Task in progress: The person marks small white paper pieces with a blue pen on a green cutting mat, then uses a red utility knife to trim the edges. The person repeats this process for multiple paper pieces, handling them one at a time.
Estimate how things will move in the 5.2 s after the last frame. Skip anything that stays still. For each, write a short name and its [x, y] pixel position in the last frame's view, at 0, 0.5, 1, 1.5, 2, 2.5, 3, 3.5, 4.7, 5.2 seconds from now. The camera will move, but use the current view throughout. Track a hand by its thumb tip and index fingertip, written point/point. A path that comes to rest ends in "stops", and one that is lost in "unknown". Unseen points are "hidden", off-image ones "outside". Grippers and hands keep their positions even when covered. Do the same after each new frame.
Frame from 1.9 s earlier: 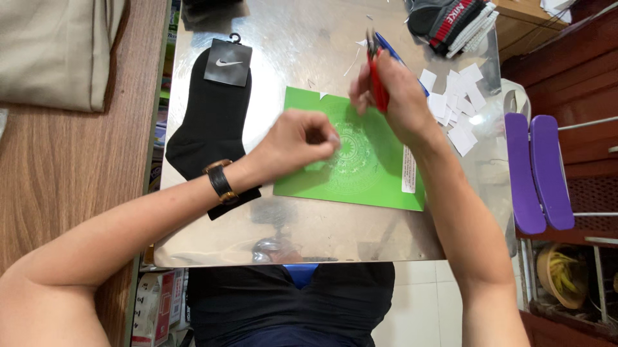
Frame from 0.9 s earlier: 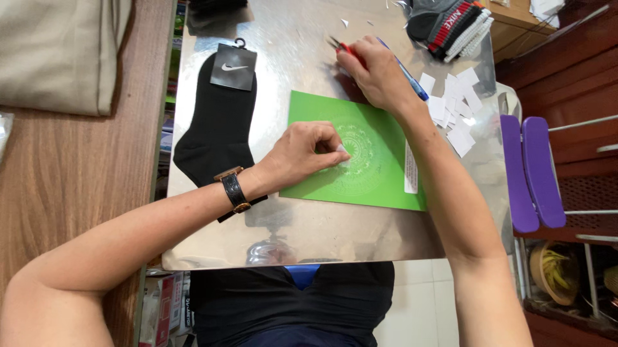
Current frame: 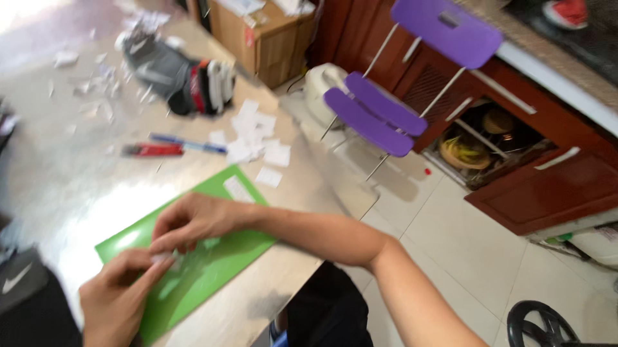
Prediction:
blue ballpoint pen: [188, 144] [188, 144] [188, 144] [216, 93] [221, 167] [233, 156] [245, 170] [245, 177] stops
white lotus-shaped paper cutout: [164, 258] [167, 259] [178, 239] [189, 226] [189, 227] [186, 223] [186, 222] [184, 223] stops
left hand: [163, 265]/[160, 260] [154, 265]/[136, 239] [176, 254]/[178, 244] [209, 272]/[192, 236] [220, 277]/[193, 235] [223, 276]/[191, 230] [223, 274]/[190, 233] [220, 272]/[188, 238] [216, 272]/[186, 241] [213, 271]/[183, 238]
right hand: [159, 247]/[157, 251] [156, 248]/[154, 258] [209, 125]/[209, 120] [214, 92]/[213, 93] [214, 133]/[218, 144] [207, 173]/[203, 170] [203, 203]/[206, 192] [202, 210]/[208, 196] stops

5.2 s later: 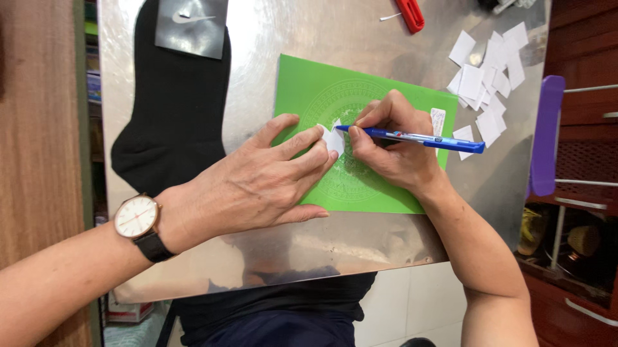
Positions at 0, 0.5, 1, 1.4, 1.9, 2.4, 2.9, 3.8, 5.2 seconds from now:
blue ballpoint pen: [410, 138] [415, 131] [412, 132] [415, 127] [411, 126] [413, 129] [418, 131] [426, 136] [407, 127]
left hand: [328, 217]/[321, 152] [327, 214]/[322, 149] [325, 213]/[328, 144] [323, 214]/[328, 146] [322, 214]/[328, 147] [323, 214]/[328, 147] [325, 213]/[329, 147] [330, 211]/[327, 146] [305, 185]/[317, 147]
right hand: [352, 129]/[371, 125] [357, 119]/[375, 117] [354, 120]/[374, 119] [359, 117]/[377, 115] [354, 122]/[372, 119] [355, 126]/[373, 124] [359, 131]/[378, 128] [364, 138]/[383, 134] [348, 128]/[365, 125]

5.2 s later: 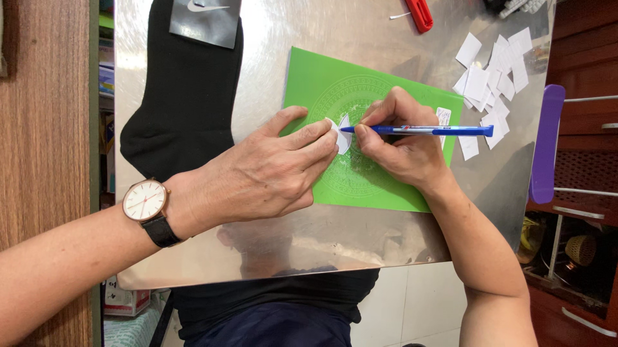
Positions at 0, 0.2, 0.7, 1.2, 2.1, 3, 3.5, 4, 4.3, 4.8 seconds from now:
blue ballpoint pen: [417, 130] [418, 135] [432, 136] [416, 147] [420, 141] [438, 133] [416, 130] [414, 134] [412, 137] [408, 139]
white lotus-shaped paper cutout: [343, 136] [342, 134] [341, 155] [338, 157] [340, 155] [344, 151] stops
left hand: [314, 185]/[327, 147] [313, 185]/[327, 148] [304, 196]/[321, 164] [305, 195]/[319, 168] [307, 193]/[322, 165] [311, 195]/[326, 160] [312, 200]/[326, 159] [312, 199]/[326, 156] stops
right hand: [358, 130]/[375, 127] [359, 142]/[376, 138] [368, 141]/[386, 135] [357, 149]/[375, 143] [360, 142]/[379, 138] [370, 127]/[388, 124] [359, 125]/[376, 124] [357, 130]/[373, 128] [353, 136]/[370, 132] [350, 142]/[367, 138]

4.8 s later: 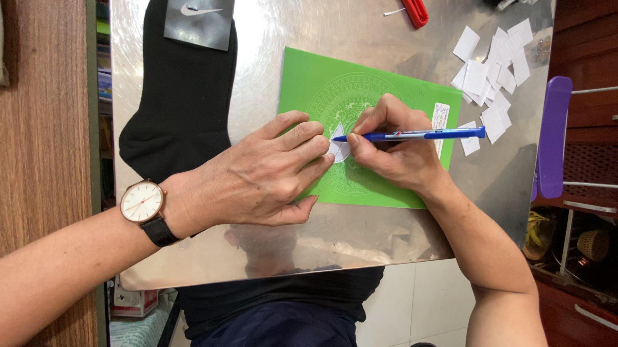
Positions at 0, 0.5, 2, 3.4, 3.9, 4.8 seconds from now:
left hand: [308, 195]/[323, 152] [308, 194]/[324, 151] [287, 196]/[314, 155] stops
right hand: [349, 139]/[367, 135] [348, 144]/[364, 140] [346, 153]/[360, 146] [347, 146]/[360, 140] [349, 154]/[365, 149] [347, 142]/[363, 138]

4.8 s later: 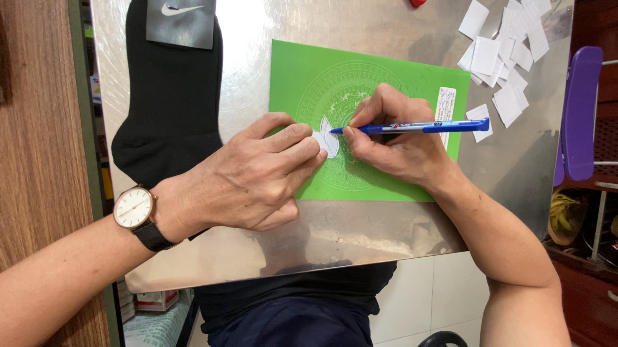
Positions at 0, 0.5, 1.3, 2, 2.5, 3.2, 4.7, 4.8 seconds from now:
blue ballpoint pen: [409, 127] [408, 132] [408, 135] [408, 133] [409, 136] [419, 132] [424, 125] [424, 125]
white lotus-shaped paper cutout: [326, 140] [327, 141] [326, 141] [326, 142] [326, 143] [338, 158] stops
left hand: [286, 189]/[313, 147] [286, 189]/[312, 148] [288, 191]/[309, 152] [287, 192]/[306, 155] [288, 192]/[305, 157] [287, 204]/[324, 163] stops
right hand: [347, 131]/[365, 126] [347, 136]/[362, 131] [348, 151]/[364, 144] [347, 142]/[363, 136] [347, 145]/[363, 139] [355, 149]/[372, 142] [358, 135]/[376, 132] [358, 136]/[376, 131]

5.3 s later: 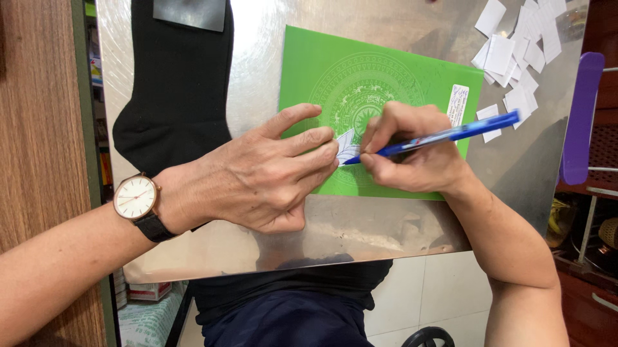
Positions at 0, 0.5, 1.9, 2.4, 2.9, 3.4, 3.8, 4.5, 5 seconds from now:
blue ballpoint pen: [432, 139] [427, 138] [428, 134] [449, 131] [420, 145] [419, 141] [424, 135] [445, 124] [407, 150]
white lotus-shaped paper cutout: [346, 147] [345, 148] [345, 150] [345, 151] [343, 148] [343, 149] [344, 151] [344, 151] [333, 147]
left hand: [300, 195]/[329, 155] [298, 197]/[327, 156] [299, 195]/[323, 157] [301, 196]/[317, 157] [301, 192]/[315, 157] [302, 193]/[315, 157] [302, 194]/[314, 158] [293, 196]/[321, 159] [296, 190]/[313, 161]
right hand: [365, 154]/[382, 147] [359, 150]/[377, 143] [359, 142]/[378, 137] [376, 141]/[394, 135] [354, 156]/[372, 148] [354, 152]/[371, 146] [357, 141]/[374, 137] [376, 133]/[392, 121] [350, 158]/[362, 153]

